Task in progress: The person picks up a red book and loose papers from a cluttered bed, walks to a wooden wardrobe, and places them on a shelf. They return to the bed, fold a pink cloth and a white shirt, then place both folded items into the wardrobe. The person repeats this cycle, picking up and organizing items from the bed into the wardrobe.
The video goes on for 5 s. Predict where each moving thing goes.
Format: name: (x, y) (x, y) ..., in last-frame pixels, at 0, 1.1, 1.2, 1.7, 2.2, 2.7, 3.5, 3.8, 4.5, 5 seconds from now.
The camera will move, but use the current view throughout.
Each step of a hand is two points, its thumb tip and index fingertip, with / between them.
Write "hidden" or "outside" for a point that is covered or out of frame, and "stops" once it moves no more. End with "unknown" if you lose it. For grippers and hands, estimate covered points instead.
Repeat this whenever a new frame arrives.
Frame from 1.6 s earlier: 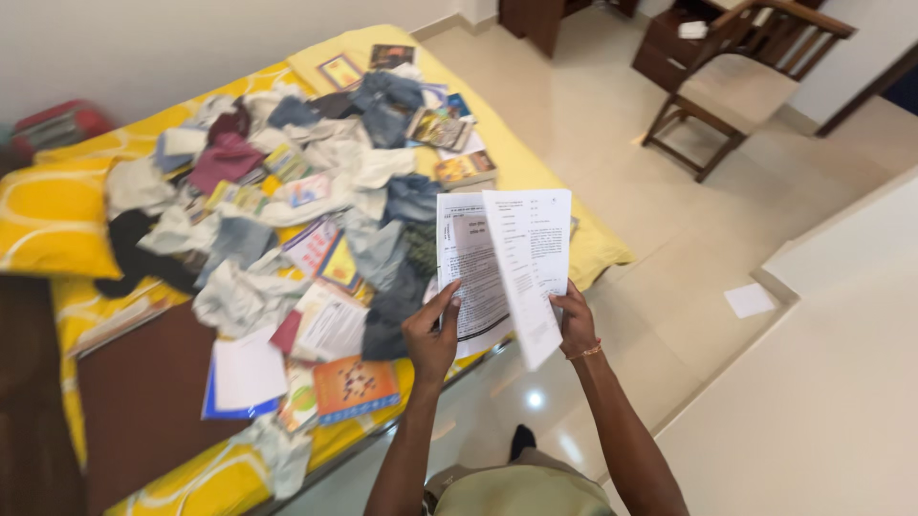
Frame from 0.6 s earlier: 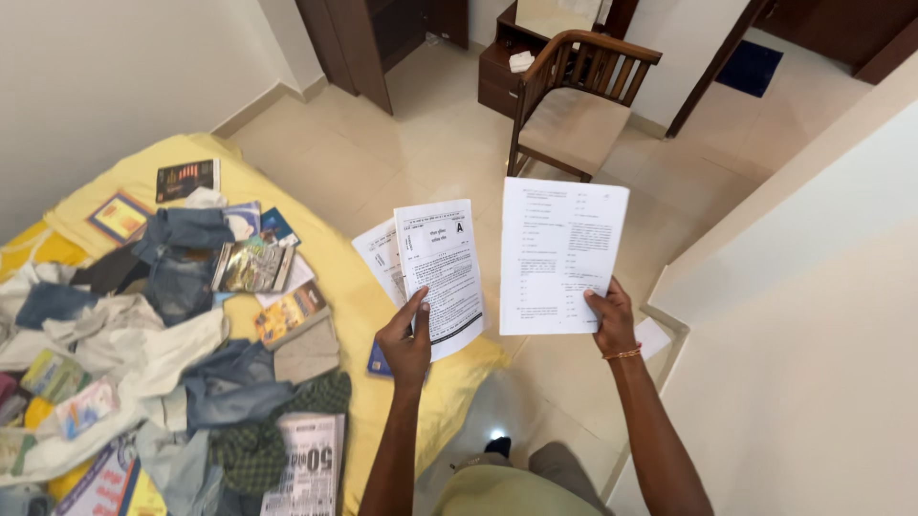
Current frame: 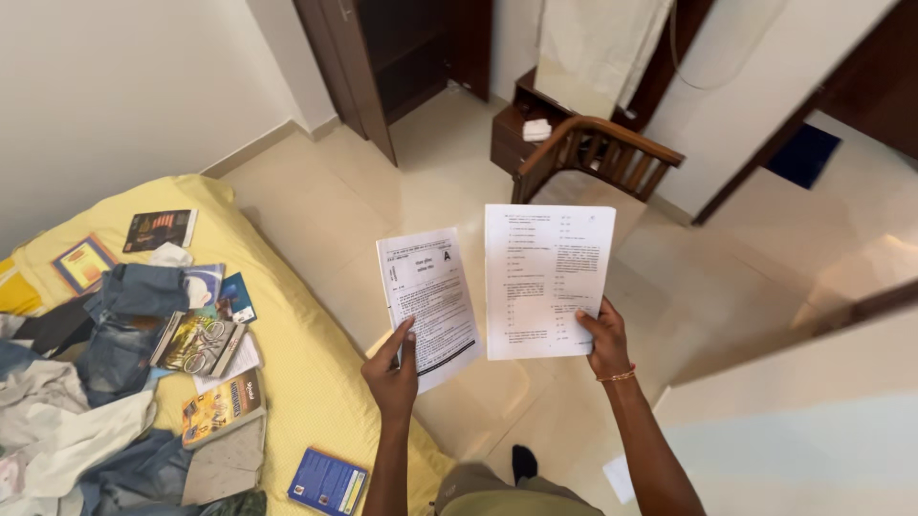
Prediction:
white printed question booklet: (546, 281) (478, 43) (479, 29) outside outside outside outside outside outside outside
printed exam papers marked A: (429, 305) (401, 41) (407, 24) outside outside outside outside outside hidden hidden
left hand: (412, 334)/(408, 319) (391, 57)/(390, 46) (397, 41)/(396, 30) outside outside outside outside outside outside outside
right hand: (577, 311)/(578, 289) (496, 65)/(497, 58) (496, 49)/(497, 43) outside outside outside outside outside outside outside

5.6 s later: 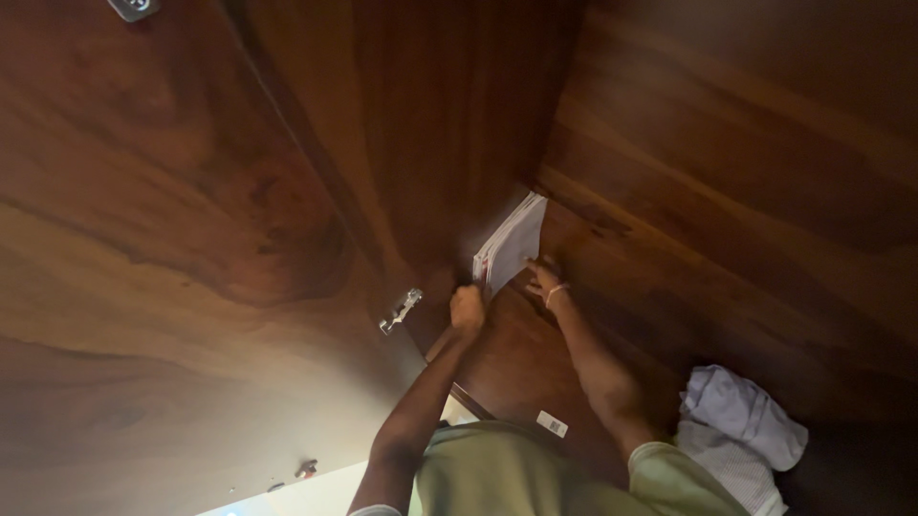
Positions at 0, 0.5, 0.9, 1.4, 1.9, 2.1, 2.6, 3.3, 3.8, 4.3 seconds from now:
left hand: (483, 288)/(478, 293) (454, 312)/(465, 303) (359, 383)/(412, 340) outside outside outside outside outside outside outside
right hand: (524, 253)/(537, 249) (552, 270)/(542, 258) (564, 296)/(528, 282) (489, 437)/(438, 408) outside outside outside outside outside outside

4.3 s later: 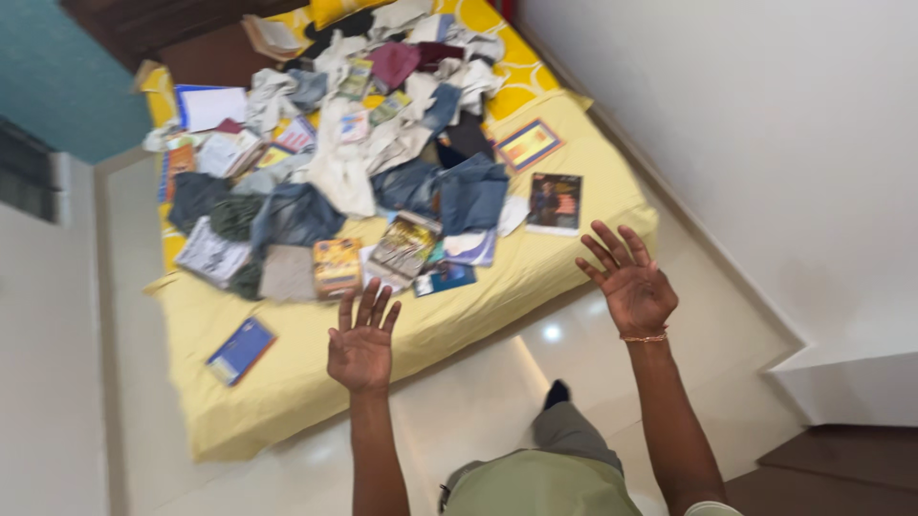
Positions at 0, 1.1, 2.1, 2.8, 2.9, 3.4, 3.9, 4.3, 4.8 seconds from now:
left hand: (328, 331)/(350, 291) (602, 47)/(606, 31) outside outside outside outside outside (408, 2)/(403, 8) (402, 38)/(393, 40)
right hand: (655, 263)/(621, 224) outside outside outside outside outside outside outside (388, 41)/(381, 38)

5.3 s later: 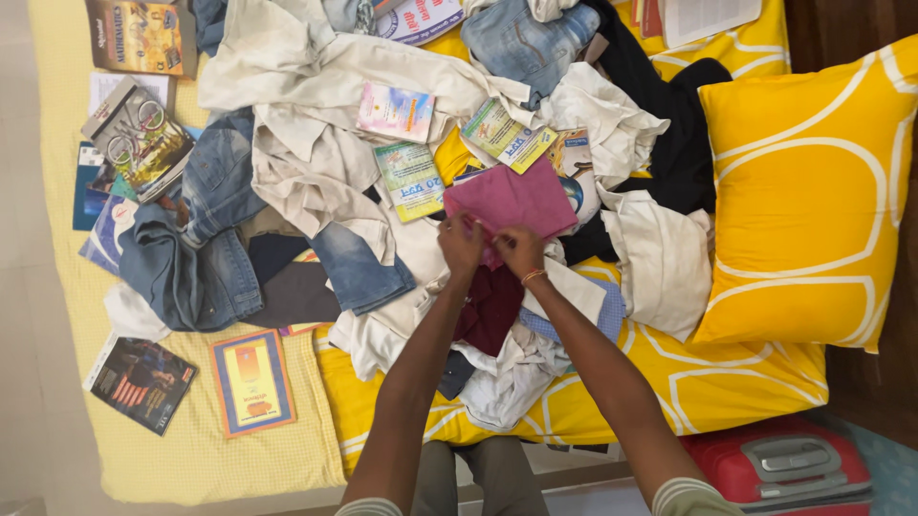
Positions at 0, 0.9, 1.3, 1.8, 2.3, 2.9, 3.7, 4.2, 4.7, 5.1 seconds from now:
pink cloth: (511, 208) (512, 223) (484, 281) (451, 415) (306, 491) outside outside outside outside outside
left hand: (479, 221)/(466, 209) (485, 212)/(480, 202) (471, 283)/(472, 252) (303, 501)/(325, 447) outside outside outside outside outside outside
right hand: (495, 236)/(497, 230) (511, 236)/(513, 230) (547, 258)/(556, 230) (545, 425)/(527, 383) outside/(318, 496) outside outside outside outside outside

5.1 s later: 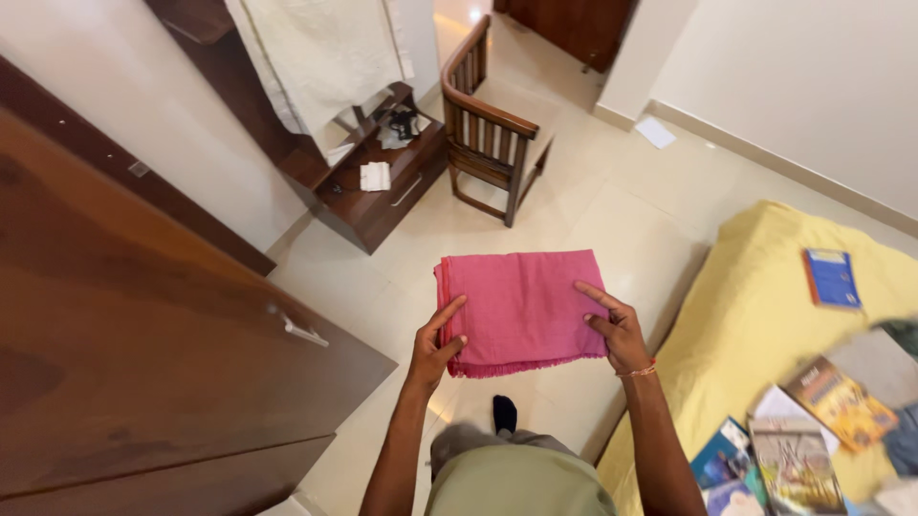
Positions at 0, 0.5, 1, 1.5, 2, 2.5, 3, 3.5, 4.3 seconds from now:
pink cloth: (521, 310) (454, 171) (361, 98) (256, 97) (162, 156) (34, 223) outside outside outside
left hand: (467, 341)/(465, 297) (418, 207)/(404, 176) (339, 139)/(316, 115) (263, 141)/(229, 134) (192, 191)/(154, 201) (79, 260)/(32, 278) outside outside outside
right hand: (585, 322)/(578, 285) (510, 144)/(496, 140) (419, 45)/(398, 67) (275, 49)/(263, 65) (176, 124)/(152, 133) (50, 192)/(25, 201) outside outside outside

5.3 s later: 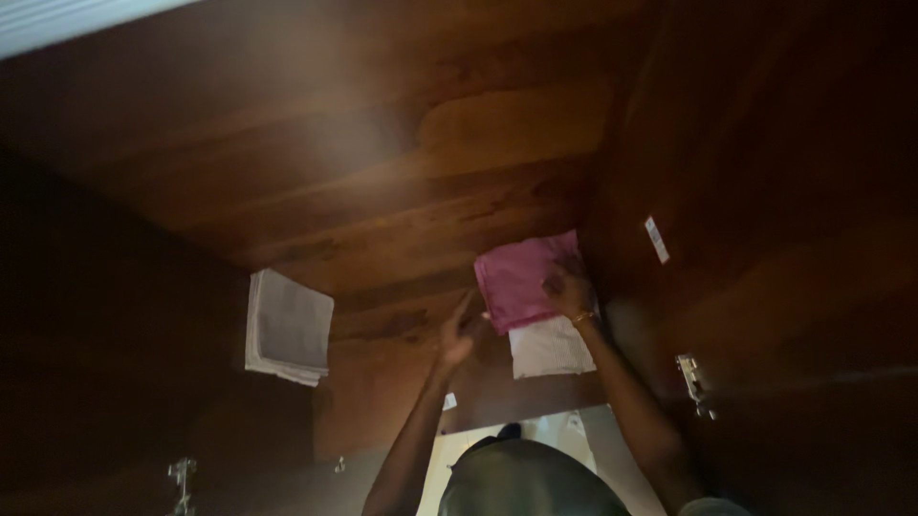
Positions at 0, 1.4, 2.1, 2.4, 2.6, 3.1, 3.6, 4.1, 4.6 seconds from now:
pink cloth: (525, 280) outside hidden hidden hidden hidden hidden hidden hidden
left hand: (485, 318)/(472, 291) outside outside outside outside unknown
right hand: (539, 280)/(548, 257) outside outside outside outside outside unknown

